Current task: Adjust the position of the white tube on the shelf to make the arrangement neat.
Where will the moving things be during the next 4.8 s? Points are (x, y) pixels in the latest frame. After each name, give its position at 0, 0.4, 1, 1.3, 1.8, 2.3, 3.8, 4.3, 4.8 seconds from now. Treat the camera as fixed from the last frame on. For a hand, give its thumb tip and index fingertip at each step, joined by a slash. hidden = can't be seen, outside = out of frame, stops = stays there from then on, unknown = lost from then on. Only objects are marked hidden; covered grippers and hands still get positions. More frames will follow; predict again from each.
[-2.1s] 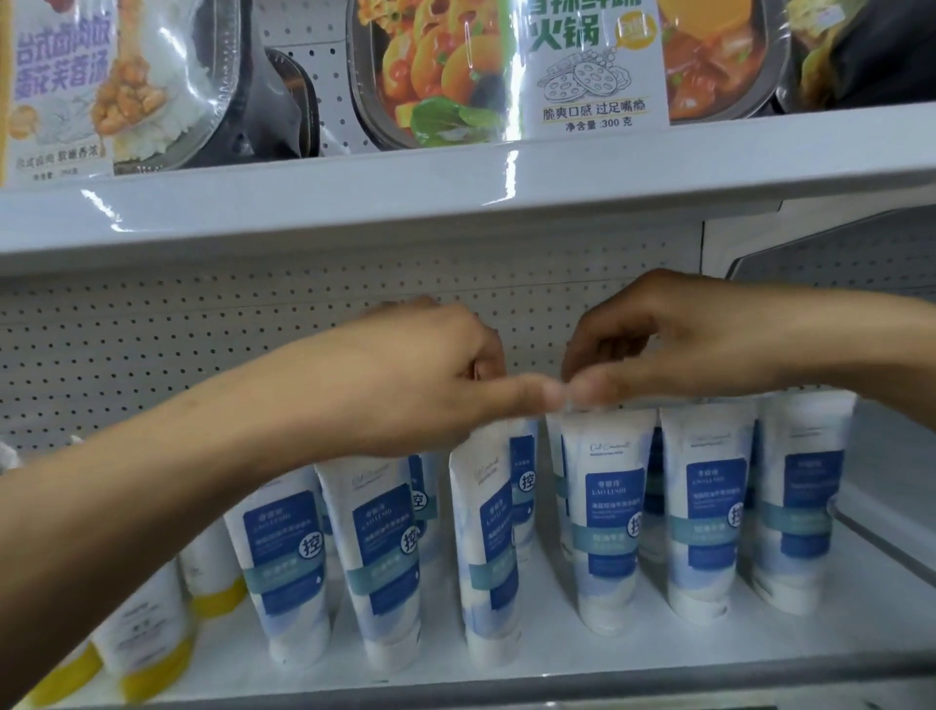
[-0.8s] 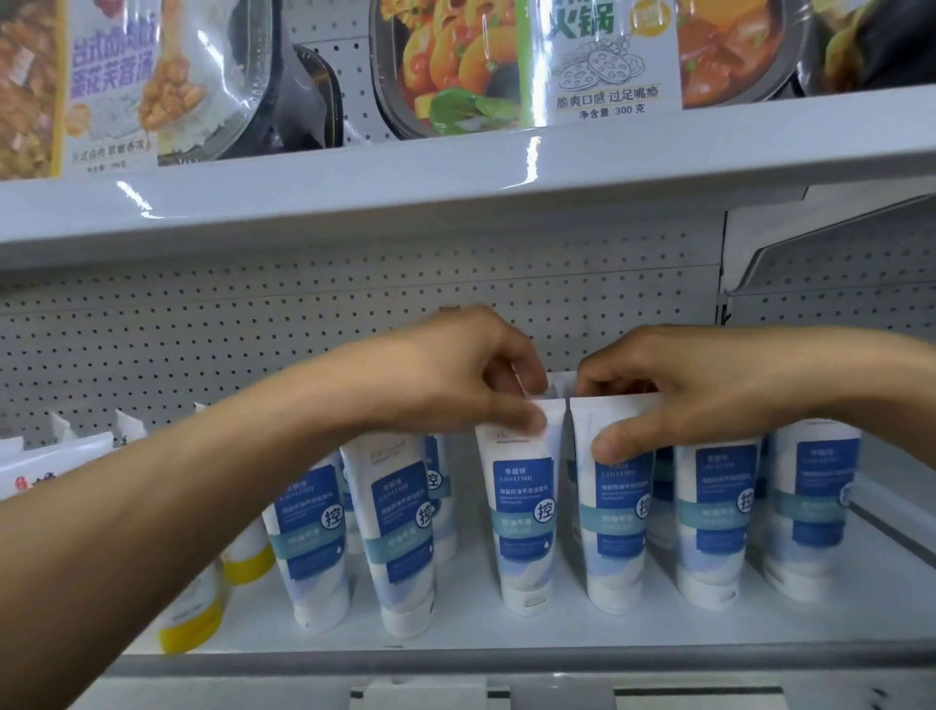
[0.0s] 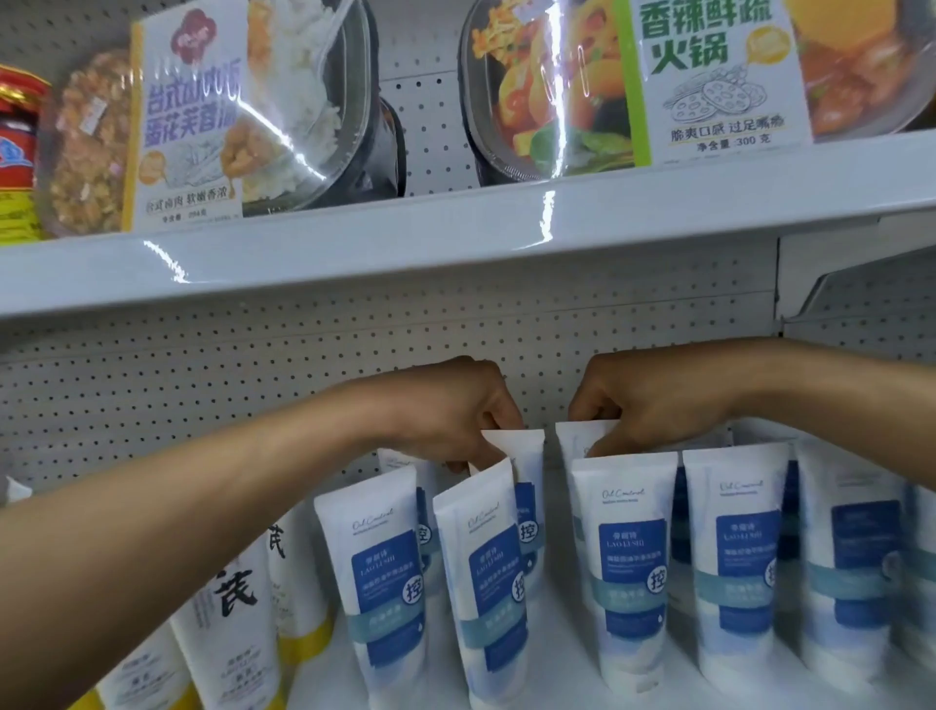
white tube with blue label: (488, 583) (488, 583) (488, 583) (498, 591) (534, 579) (531, 577) (524, 572) stops
white tube with blue label: (524, 509) (534, 506) (536, 521) (536, 521) (536, 521) (536, 521) (478, 501) (471, 506) (473, 509)
white tube with blue label: (421, 520) (421, 520) (421, 520) (421, 520) (421, 520) (421, 520) (438, 505) stops
left hand: (521, 476)/(531, 467) (537, 470)/(538, 456) (571, 443)/(522, 442) (525, 562)/(499, 519) (549, 531)/(548, 505) (537, 529)/(535, 505) (447, 479)/(446, 479) stops
right hand: (569, 468)/(573, 474) (565, 470)/(569, 477) (580, 437)/(561, 441) (600, 563)/(606, 521) (606, 555)/(614, 517) (607, 545)/(610, 516) (476, 475)/(471, 478) (470, 472)/(463, 477) (467, 472)/(462, 475)

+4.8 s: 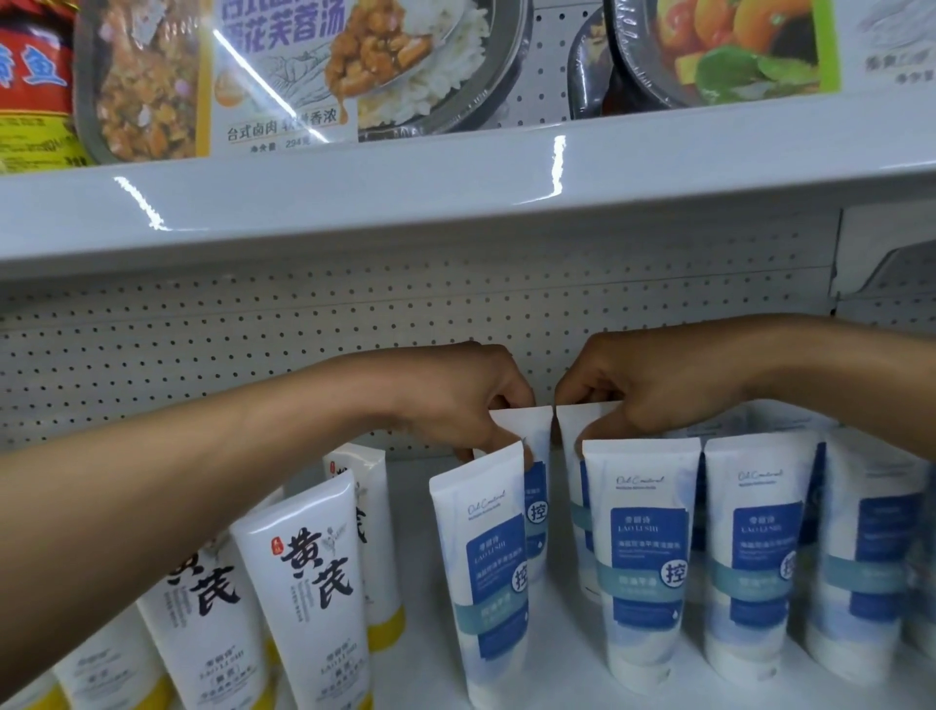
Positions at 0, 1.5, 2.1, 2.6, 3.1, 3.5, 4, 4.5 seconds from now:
white tube with blue label: (487, 571) (524, 562) (522, 562) (523, 570) stops
white tube with blue label: (576, 490) (474, 538) stops
white tube with blue label: (534, 490) (546, 420) (546, 420) hidden hidden hidden hidden hidden
white tube with yellow cap: (373, 545) (373, 545) (373, 545) (373, 545) (373, 545) (331, 517) (355, 505) (354, 504)
white tube with yellow cap: hidden hidden hidden hidden (235, 589) (264, 472) (302, 451) (306, 452)
left hand: (543, 458)/(536, 455) (551, 516)/(528, 495) (576, 506)/(550, 470) (538, 452)/(529, 358) (198, 439)/(249, 417) (226, 482)/(276, 458) (296, 480)/(300, 465) (303, 473)/(309, 465)
right hand: (563, 451)/(555, 453) (607, 524)/(603, 499) (596, 519)/(603, 494) (661, 456)/(613, 371) (381, 456)/(364, 430) (294, 472)/(325, 472) (341, 475)/(357, 464) (345, 470)/(355, 464)

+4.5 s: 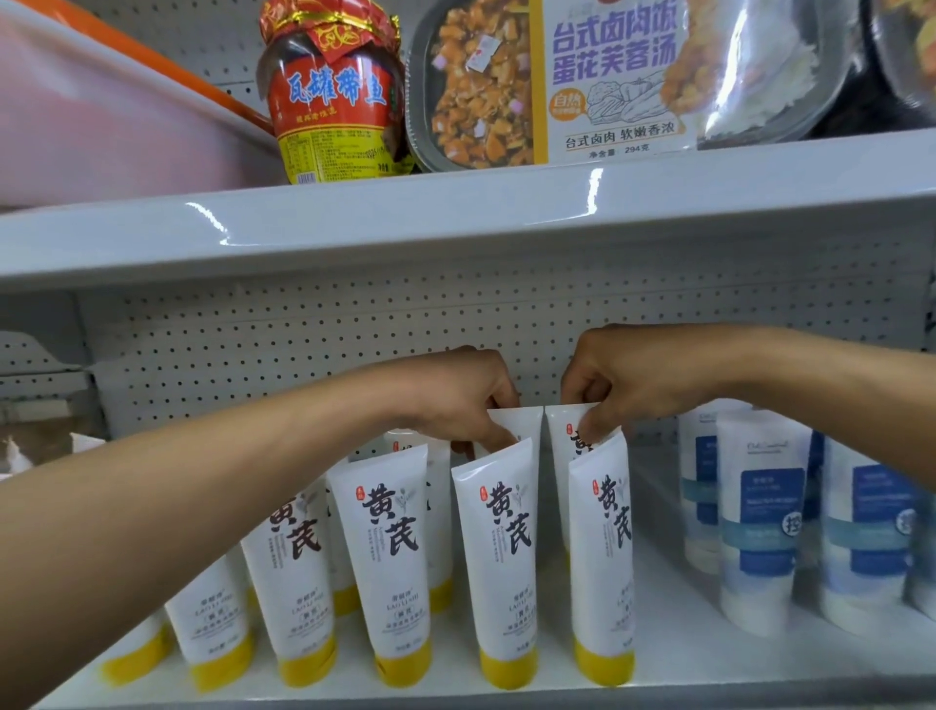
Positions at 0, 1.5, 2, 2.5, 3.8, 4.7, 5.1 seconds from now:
white tube with yellow cap: (603, 556) (613, 537) stops
white tube with yellow cap: (500, 562) (521, 537) stops
white tube with yellow cap: (563, 476) (564, 508) stops
white tube with yellow cap: (521, 427) (537, 421) (537, 421) (537, 421) (480, 485) (475, 488) (472, 497)
white tube with yellow cap: (437, 509) (437, 509) (437, 509) (437, 509) (441, 480) (441, 485) (444, 428)
left hand: (525, 445)/(517, 440) (532, 481)/(525, 463) (528, 484)/(526, 458) (533, 480)/(527, 459) (440, 443)/(441, 431) (442, 446)/(444, 435) (438, 375)/(432, 383)
right hand: (573, 440)/(571, 437) (600, 498)/(586, 481) (599, 495)/(590, 482) (596, 495)/(585, 477) (477, 440)/(492, 445) (475, 440)/(488, 447) (463, 393)/(464, 389)

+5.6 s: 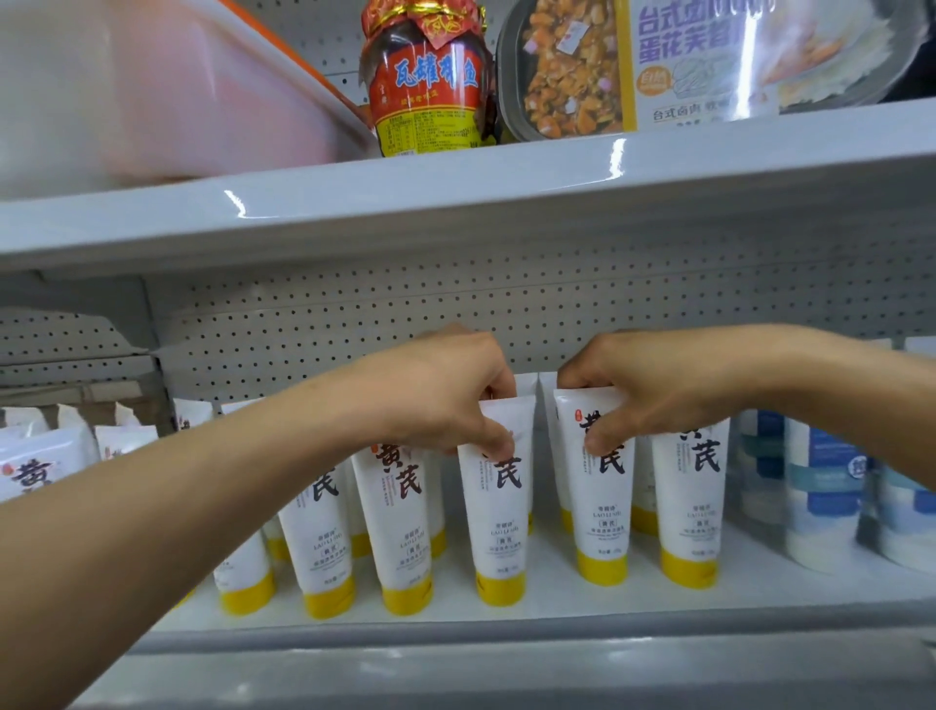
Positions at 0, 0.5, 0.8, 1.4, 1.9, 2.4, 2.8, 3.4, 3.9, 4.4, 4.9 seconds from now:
white tube with yellow cap: (497, 501) (510, 486) stops
white tube with yellow cap: (396, 515) (396, 515) (396, 515) (396, 515) (396, 515) (396, 515) (396, 515) (396, 515) (406, 504) (429, 491) (431, 488)
white tube with yellow cap: (528, 385) (528, 385) (528, 385) (528, 385) (485, 390) (478, 399) (476, 396) (481, 386) (481, 386) hidden hidden
white tube with yellow cap: (434, 498) (434, 498) (434, 498) (434, 498) (423, 457) (437, 456) stops
left hand: (519, 453)/(500, 436) (521, 434)/(514, 419) (525, 435)/(524, 420) (501, 355)/(506, 341) (412, 423)/(435, 411) (441, 412)/(448, 403) (442, 412)/(452, 403) (441, 382)/(443, 369) (422, 467)/(417, 436) (439, 446)/(446, 423) (441, 443)/(449, 416)
right hand: (576, 450)/(573, 434) (573, 442)/(578, 432) (570, 443)/(579, 433) (545, 411)/(547, 406) (477, 380)/(465, 369) (475, 399)/(477, 408) (473, 399)/(473, 408) (464, 359)/(465, 368) (477, 462)/(489, 442) (476, 460)/(488, 437) (472, 456)/(473, 433)

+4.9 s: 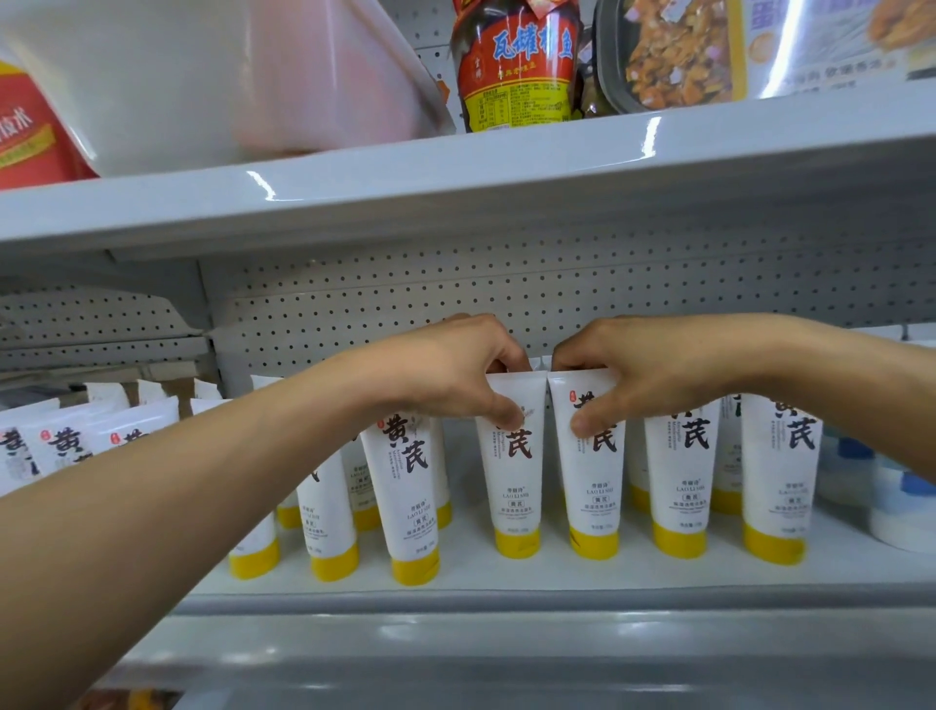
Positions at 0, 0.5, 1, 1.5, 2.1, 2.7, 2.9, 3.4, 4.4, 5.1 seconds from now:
white tube with yellow cap: (404, 489) (404, 489) (404, 489) (404, 489) (404, 489) (404, 489) (404, 489) (404, 483) (440, 472) (437, 470)
white tube with yellow cap: (535, 365) (535, 365) (488, 373) (486, 417) (484, 418) (481, 418) (478, 418) (466, 369) stops
white tube with yellow cap: (440, 471) (440, 471) (420, 386) (432, 380) (442, 384) (450, 404) (450, 408) (446, 370) stops
left hand: (527, 420)/(530, 393) (428, 332)/(449, 330) (414, 386)/(436, 369) (426, 389)/(428, 385) (432, 388)/(431, 386) (435, 389)/(437, 387) (436, 387)/(438, 385) (433, 384)/(406, 394) (440, 415)/(434, 414) (443, 410)/(440, 405)
right hand: (562, 432)/(560, 409) (515, 359)/(509, 359) (480, 357)/(469, 352) (478, 378)/(472, 382) (477, 379)/(473, 381) (479, 380)/(476, 384) (476, 373)/(469, 375) (469, 393)/(471, 392) (485, 420)/(495, 416) (478, 415)/(484, 407)

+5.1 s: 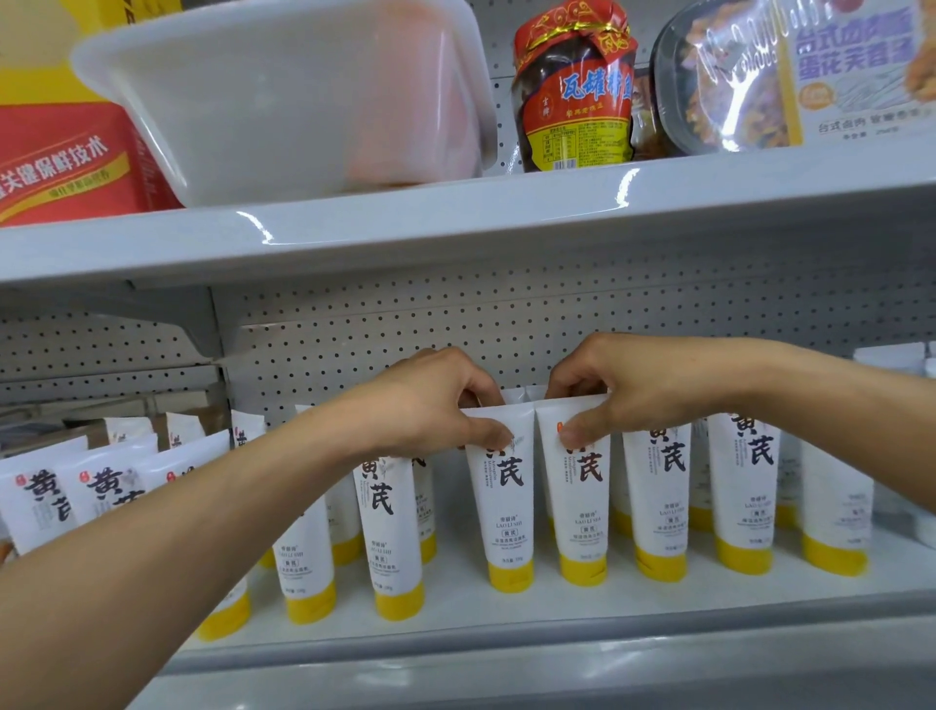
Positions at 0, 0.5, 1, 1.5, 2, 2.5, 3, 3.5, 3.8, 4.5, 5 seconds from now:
white tube with yellow cap: (389, 524) (389, 524) (389, 524) (389, 524) (389, 524) (400, 519) (427, 504) stops
white tube with yellow cap: (513, 395) (513, 395) (467, 437) (467, 435) (466, 438) (466, 438) (466, 438) (466, 438) hidden hidden hidden
white tube with yellow cap: (424, 505) (412, 441) (428, 468) (425, 466) (422, 464) (422, 464) (422, 464) (422, 464) (422, 464) (422, 464) (396, 459)
white tube with yellow cap: (344, 520) (344, 520) (344, 520) (344, 520) (344, 520) (344, 520) (344, 520) (344, 520) (344, 520) (344, 520) (335, 453)
left hand: (515, 435)/(508, 430) (422, 394)/(416, 393) (437, 410)/(440, 403) (438, 411)/(440, 403) (444, 362)/(448, 364) (411, 477)/(412, 461) (440, 457)/(428, 447) (442, 454)/(435, 442) (443, 450)/(441, 426) (303, 397)/(328, 383) (339, 425)/(349, 421)
right hand: (552, 439)/(555, 431) (476, 367)/(461, 366) (467, 406)/(467, 409) (465, 408)/(465, 411) (451, 370)/(443, 373) (474, 457)/(487, 445) (470, 454)/(488, 444) (473, 454)/(488, 444) (462, 438)/(461, 423) (396, 379)/(382, 381) (390, 408)/(383, 409)

